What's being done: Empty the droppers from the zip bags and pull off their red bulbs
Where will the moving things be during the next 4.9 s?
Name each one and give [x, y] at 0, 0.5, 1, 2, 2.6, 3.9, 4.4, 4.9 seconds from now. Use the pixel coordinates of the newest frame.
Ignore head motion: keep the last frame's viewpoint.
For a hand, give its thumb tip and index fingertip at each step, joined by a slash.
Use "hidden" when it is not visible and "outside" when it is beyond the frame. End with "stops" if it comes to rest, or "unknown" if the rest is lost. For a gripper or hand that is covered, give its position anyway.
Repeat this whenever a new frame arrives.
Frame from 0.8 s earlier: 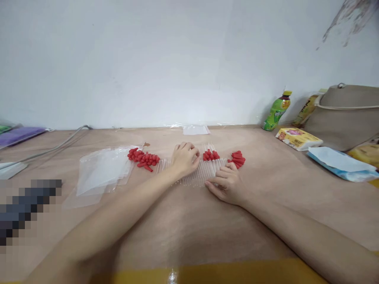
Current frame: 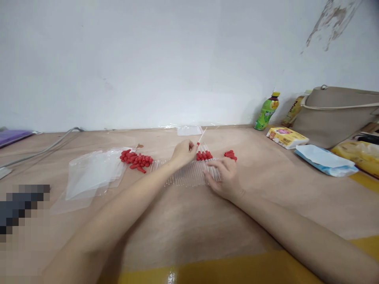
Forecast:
clear dropper tube: [202, 136] [192, 187] [191, 187] [190, 190] [197, 177] [201, 175] hidden hidden
red dropper bulb: [197, 145] [180, 188] [184, 187] [183, 191] [171, 185] [125, 168] hidden hidden
left hand: [196, 147]/[194, 151] [176, 193]/[175, 193] [184, 191]/[189, 184] [184, 192]/[187, 191] [171, 184]/[174, 182] [134, 170]/[128, 169] [159, 162]/[156, 164] [205, 155]/[197, 156]
right hand: [206, 172]/[208, 166] [196, 192]/[193, 181] [196, 188]/[193, 186] [196, 193]/[189, 190] [204, 180]/[198, 176] [193, 178]/[199, 174] [198, 196]/[200, 195] [199, 196]/[200, 196]

